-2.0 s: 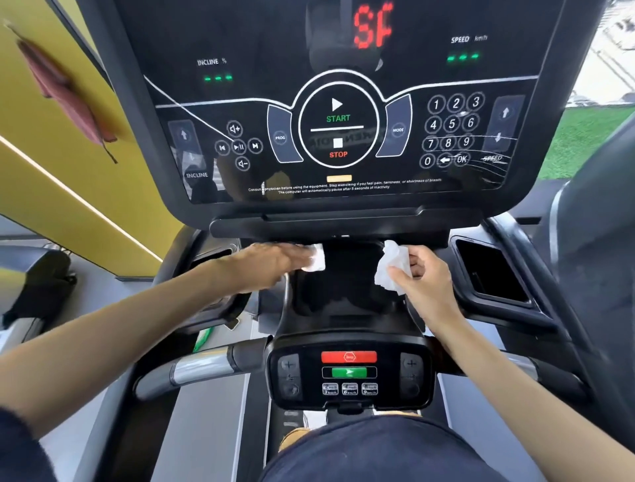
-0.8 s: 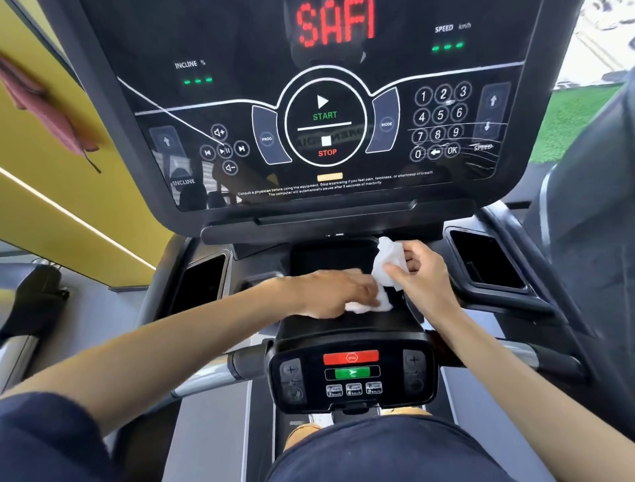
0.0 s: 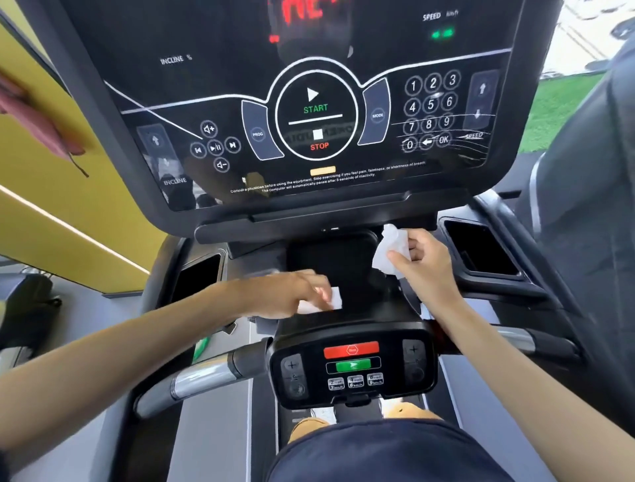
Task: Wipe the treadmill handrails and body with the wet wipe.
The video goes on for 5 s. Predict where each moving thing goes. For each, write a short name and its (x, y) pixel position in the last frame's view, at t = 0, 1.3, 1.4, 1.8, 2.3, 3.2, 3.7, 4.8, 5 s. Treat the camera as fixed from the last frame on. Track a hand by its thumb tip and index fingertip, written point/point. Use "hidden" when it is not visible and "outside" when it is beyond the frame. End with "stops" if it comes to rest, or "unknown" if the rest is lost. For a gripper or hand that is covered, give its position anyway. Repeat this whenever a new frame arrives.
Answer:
small folded white wet wipe: (325, 300) (365, 271) (332, 262) (368, 237) (349, 264) (326, 261) (312, 288) (363, 295) (383, 284)
larger crumpled white wet wipe: (391, 249) (428, 248) (429, 249) (420, 249) (417, 251) (401, 252) (401, 253) (404, 251) (409, 248)
left hand: (283, 295)/(326, 305) (329, 272)/(359, 265) (307, 267)/(326, 263) (346, 260)/(375, 232) (318, 269)/(344, 268) (287, 276)/(319, 265) (300, 290)/(311, 288) (345, 300)/(356, 295) (371, 281)/(385, 280)
right hand: (391, 253)/(392, 237) (426, 249)/(435, 236) (428, 249)/(435, 236) (421, 249)/(424, 237) (415, 251)/(419, 239) (401, 255)/(402, 239) (401, 254)/(401, 239) (404, 252)/(407, 236) (407, 249)/(412, 236)

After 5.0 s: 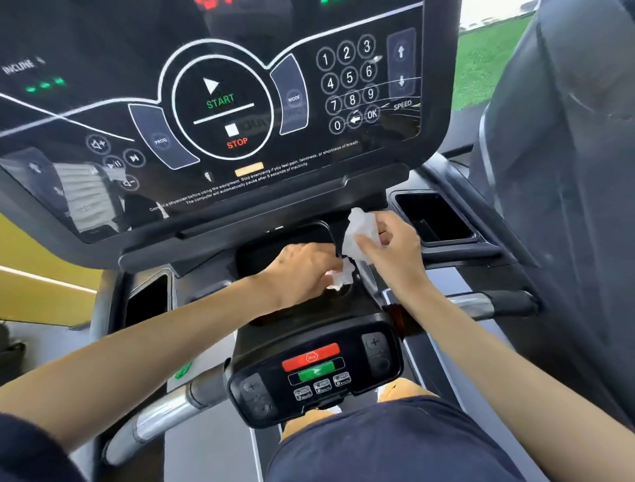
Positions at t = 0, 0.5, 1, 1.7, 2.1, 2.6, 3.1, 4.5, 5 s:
small folded white wet wipe: (341, 274) (356, 266) (329, 250) (267, 272) (257, 295) (290, 267) (321, 240) (248, 287) (269, 279)
larger crumpled white wet wipe: (360, 234) (375, 224) (405, 211) (380, 226) (371, 227) (368, 227) (368, 228) (324, 287) (347, 271)
left hand: (328, 274)/(343, 271) (342, 262)/(353, 260) (323, 251)/(323, 252) (251, 272)/(273, 266) (244, 286)/(264, 287) (264, 272)/(288, 272) (290, 246)/(313, 242) (234, 291)/(249, 287) (256, 281)/(269, 278)
right hand: (358, 235)/(360, 220) (375, 224)/(382, 210) (407, 215)/(416, 201) (381, 226)/(387, 211) (372, 228)/(375, 213) (369, 229)/(372, 213) (370, 228)/(372, 213) (329, 268)/(322, 278) (355, 255)/(340, 267)

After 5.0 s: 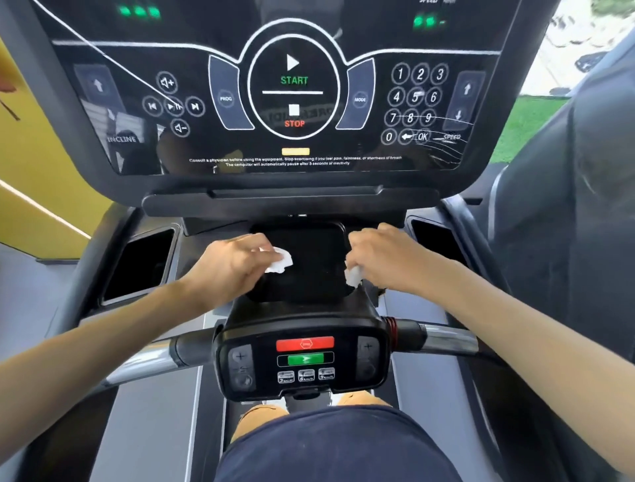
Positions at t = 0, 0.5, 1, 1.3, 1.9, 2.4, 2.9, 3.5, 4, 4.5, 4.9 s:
small folded white wet wipe: (279, 260) (281, 258) (284, 258) (296, 257) (288, 258) (284, 223) hidden hidden hidden hidden hidden
larger crumpled white wet wipe: (353, 275) (359, 273) (377, 276) (362, 278) (340, 259) (317, 240) (355, 237) outside hidden hidden hidden
left hand: (267, 259)/(278, 261) (270, 256)/(281, 259) (274, 258)/(283, 258) (286, 257)/(295, 257) (281, 255)/(292, 261) (294, 228)/(311, 200) (335, 233)/(345, 221) outside unknown
right hand: (366, 262)/(348, 269) (356, 277)/(376, 275) (373, 276)/(375, 272) (371, 271)/(358, 278) (409, 258)/(406, 261) (323, 240)/(312, 220) (338, 200)/(324, 210) outside unknown

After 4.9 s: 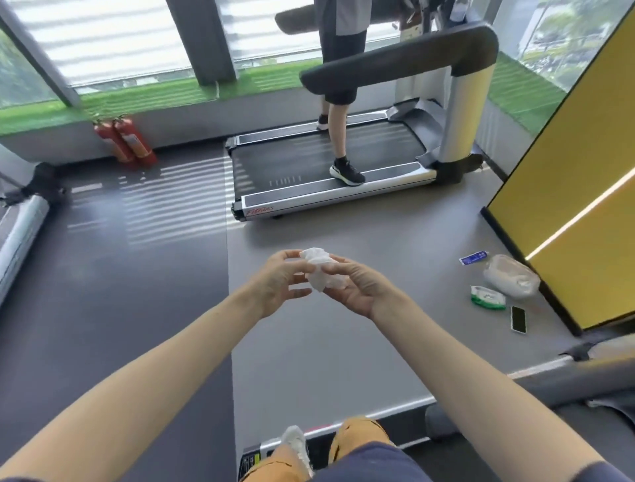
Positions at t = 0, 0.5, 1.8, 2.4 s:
larger crumpled white wet wipe: (320, 268) (356, 202) (563, 217) hidden
left hand: (319, 270)/(311, 255) (357, 205)/(360, 196) (561, 215)/(558, 216) (550, 214)/(548, 215)
right hand: (319, 268)/(312, 256) (357, 205)/(363, 210) (565, 217)/(566, 219) (583, 231)/(579, 238)

